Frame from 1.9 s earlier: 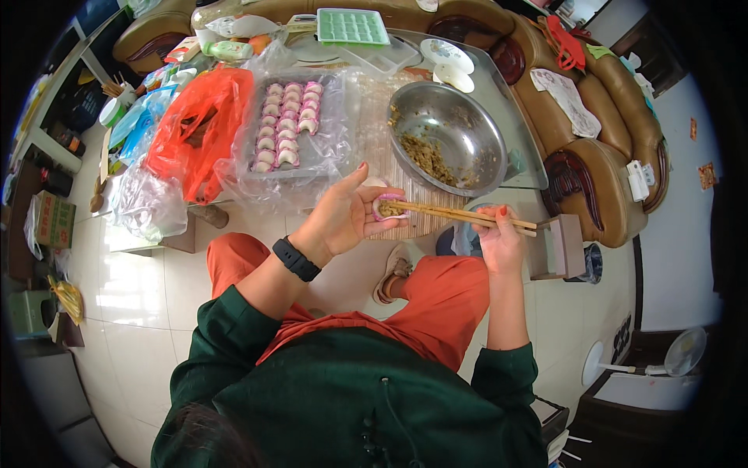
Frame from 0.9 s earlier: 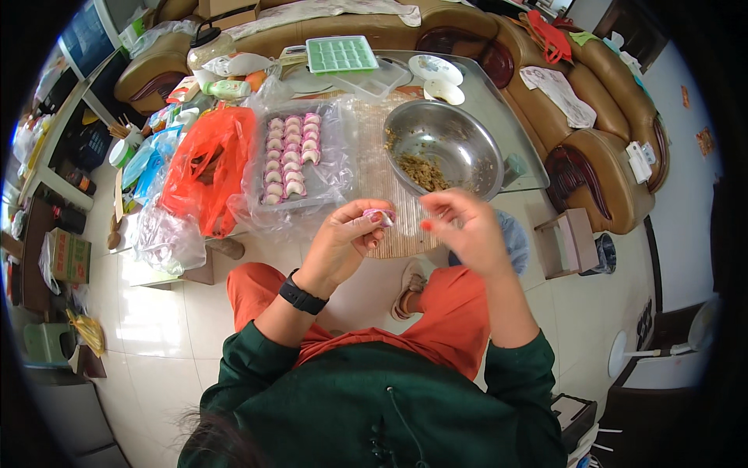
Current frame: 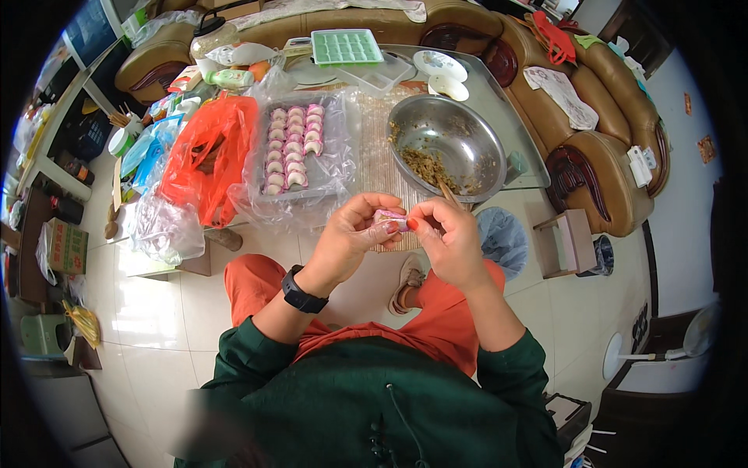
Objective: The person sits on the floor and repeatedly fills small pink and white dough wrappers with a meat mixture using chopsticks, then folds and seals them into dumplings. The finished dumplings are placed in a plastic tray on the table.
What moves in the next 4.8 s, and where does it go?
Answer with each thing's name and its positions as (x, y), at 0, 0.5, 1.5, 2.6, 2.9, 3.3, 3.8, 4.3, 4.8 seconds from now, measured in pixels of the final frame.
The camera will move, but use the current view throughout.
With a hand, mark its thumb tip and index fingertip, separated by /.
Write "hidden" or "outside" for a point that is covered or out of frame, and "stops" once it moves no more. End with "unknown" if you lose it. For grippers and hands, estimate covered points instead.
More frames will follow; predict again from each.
pink and white dumpling wrapper: (392, 220) (396, 224) (387, 227) (405, 229) (402, 235) (386, 213) (390, 223) (390, 227) (390, 231)
left hand: (391, 219)/(397, 207) (390, 225)/(395, 213) (385, 237)/(398, 199) (406, 239)/(410, 229) (406, 247)/(404, 245) (381, 213)/(389, 209) (390, 227)/(391, 216) (388, 230)/(394, 222) (390, 234)/(395, 223)

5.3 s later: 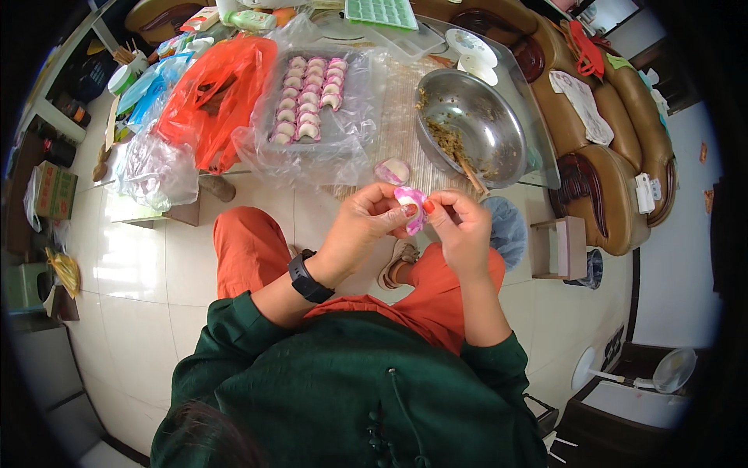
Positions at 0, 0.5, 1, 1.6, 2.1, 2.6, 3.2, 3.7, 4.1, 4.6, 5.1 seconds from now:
pink and white dumpling wrapper: (410, 206) (405, 212) (393, 224) (384, 244) (375, 258) (381, 252) (370, 210) (351, 190) (341, 120) (339, 112) (331, 112)
left hand: (404, 207)/(408, 199) (401, 213)/(406, 206) (391, 219)/(399, 217) (387, 241)/(394, 237) (380, 252)/(387, 253) (374, 252)/(387, 242) (356, 159)/(392, 178) (329, 160)/(369, 159) (268, 142)/(306, 136) (231, 136)/(263, 127) (245, 138)/(278, 132)
right hand: (428, 205)/(426, 200) (422, 207)/(417, 201) (413, 217)/(407, 204) (404, 228)/(395, 225) (395, 237)/(391, 239) (392, 234)/(388, 223) (380, 213)/(368, 197) (357, 194)/(347, 173) (347, 127)/(345, 117) (343, 116)/(350, 110) (404, 167)/(407, 154)

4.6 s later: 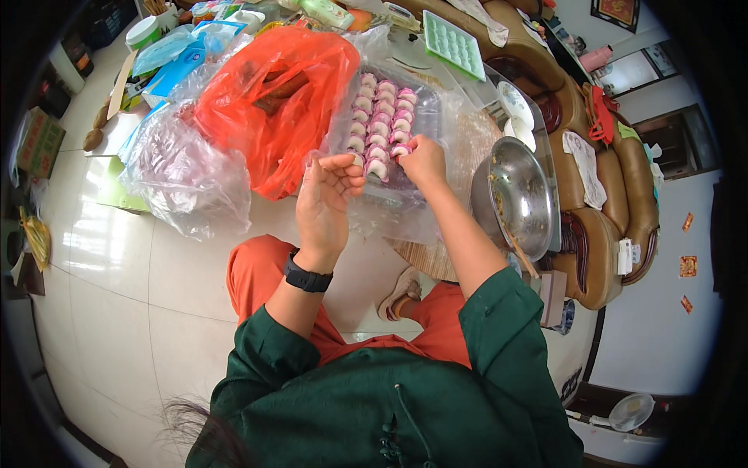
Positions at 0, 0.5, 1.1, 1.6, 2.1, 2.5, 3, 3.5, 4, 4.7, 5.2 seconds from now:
pair of wooden chopsticks: (521, 254) (521, 254) (521, 254) (521, 254) (521, 254) (525, 248) (542, 231) (534, 223) (546, 249) (535, 312) (531, 295)
pink and white dumpling wrapper: (447, 229) (447, 229) (443, 226) (452, 231) (457, 269) (452, 281) (435, 282) (439, 249) (489, 223) (493, 243) (504, 264)
left hand: (307, 159)/(348, 159) (327, 169)/(365, 171) (401, 251)/(414, 260) (416, 264)/(421, 264) (450, 253)/(453, 256) (441, 265)/(445, 269) (435, 273)/(436, 269) (438, 232)/(440, 234) (484, 195)/(488, 199) (479, 201)/(491, 223) (489, 216)/(502, 242)
right hand: (401, 153)/(408, 148) (453, 224)/(458, 211) (446, 225)/(447, 214) (456, 231)/(459, 230) (479, 273)/(484, 264) (513, 237)/(513, 233) (545, 220)/(537, 222) (550, 224)/(542, 221) (569, 264)/(559, 258) (528, 335)/(537, 332) (555, 313)/(546, 305)

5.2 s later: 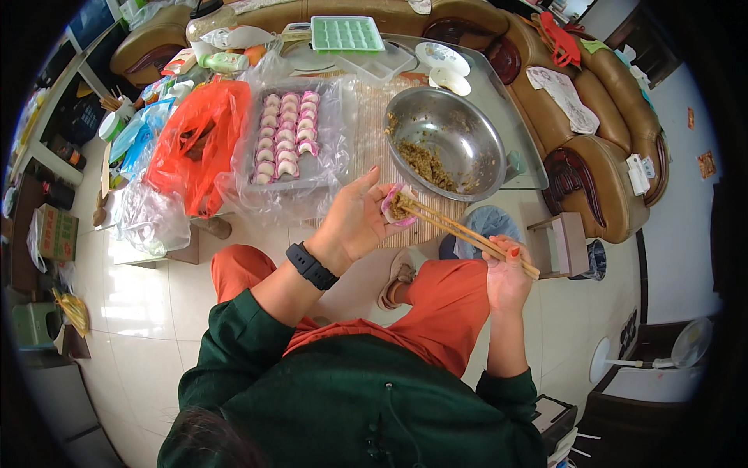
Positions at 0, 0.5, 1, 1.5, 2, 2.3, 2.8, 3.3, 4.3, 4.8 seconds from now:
pair of wooden chopsticks: (470, 235) (478, 221) (494, 189) (465, 221) (464, 221) (468, 227) (454, 232) (471, 212) (453, 194) (453, 194)
pink and white dumpling wrapper: (400, 207) (399, 209) (386, 204) (388, 210) (390, 216) (385, 221) (380, 226) (373, 224) (373, 213) (372, 218)
left hand: (375, 168)/(404, 187) (375, 173)/(404, 192) (363, 171)/(396, 189) (360, 175)/(398, 192) (359, 176)/(399, 193) (357, 181)/(394, 197) (356, 187)/(393, 207) (365, 205)/(385, 203) (367, 208)/(381, 195) (373, 221)/(376, 189)
right hand: (518, 249)/(504, 242) (528, 236)/(512, 233) (538, 199)/(527, 196) (511, 211)/(500, 214) (515, 217)/(503, 219) (519, 223)/(506, 227) (506, 222)/(495, 226) (516, 210)/(503, 212) (398, 226)/(395, 209) (403, 219)/(403, 208)

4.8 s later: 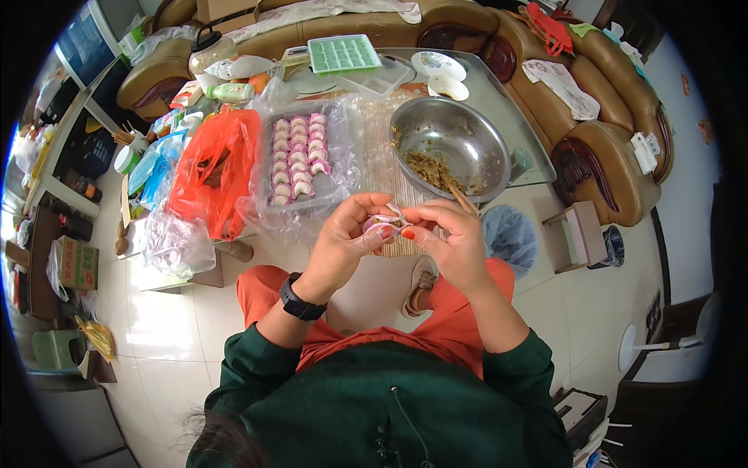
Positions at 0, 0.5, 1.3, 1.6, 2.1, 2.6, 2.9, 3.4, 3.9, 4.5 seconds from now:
pink and white dumpling wrapper: (385, 227) (385, 230) (397, 237) (401, 244) (418, 240) (422, 239) (422, 237) (419, 244) (422, 242) (410, 238)
left hand: (386, 230)/(386, 199) (393, 238)/(389, 196) (385, 234)/(394, 218) (391, 236)/(396, 234) (406, 255)/(408, 239) (405, 242)/(408, 233) (419, 248)/(415, 232) (413, 251)/(412, 238) (411, 245)/(413, 238) (403, 237)/(404, 235)
right hand: (413, 225)/(412, 215) (412, 231)/(408, 217) (418, 231)/(417, 225) (418, 233)/(421, 230) (434, 229)/(436, 227) (438, 233)/(440, 231) (438, 232)/(440, 230) (427, 250)/(425, 236) (432, 243)/(428, 235) (421, 235)/(418, 232)

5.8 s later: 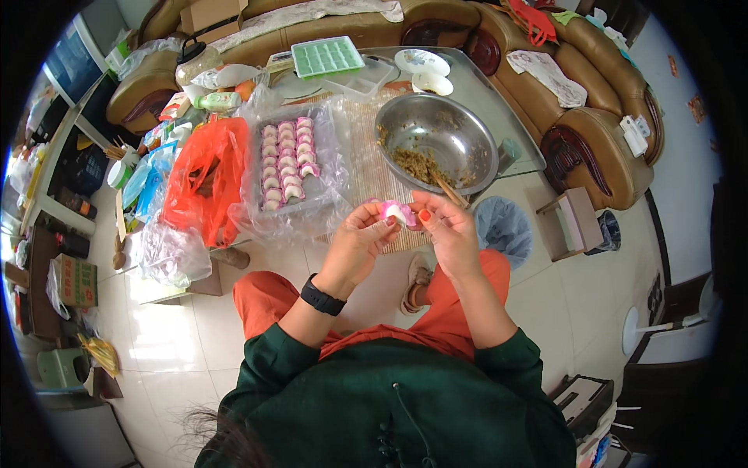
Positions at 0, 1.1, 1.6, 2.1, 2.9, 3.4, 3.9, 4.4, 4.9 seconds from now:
pink and white dumpling wrapper: (399, 214) (394, 218) (396, 223) (397, 226) (392, 232) (391, 240) (386, 247) (384, 254) (385, 267)
left hand: (386, 220)/(390, 208) (386, 220)/(389, 209) (391, 225)/(389, 212) (395, 228)/(393, 215) (385, 232)/(383, 220) (383, 239)/(383, 225) (378, 242)/(381, 236) (377, 247)/(377, 243) (378, 256)/(380, 252)
right hand: (422, 210)/(415, 203) (419, 222)/(411, 219) (417, 222)/(413, 216) (416, 224)/(416, 220) (418, 224)/(411, 221) (409, 230)/(406, 225) (403, 234)/(399, 229) (396, 246)/(395, 242) (395, 248)/(391, 245)

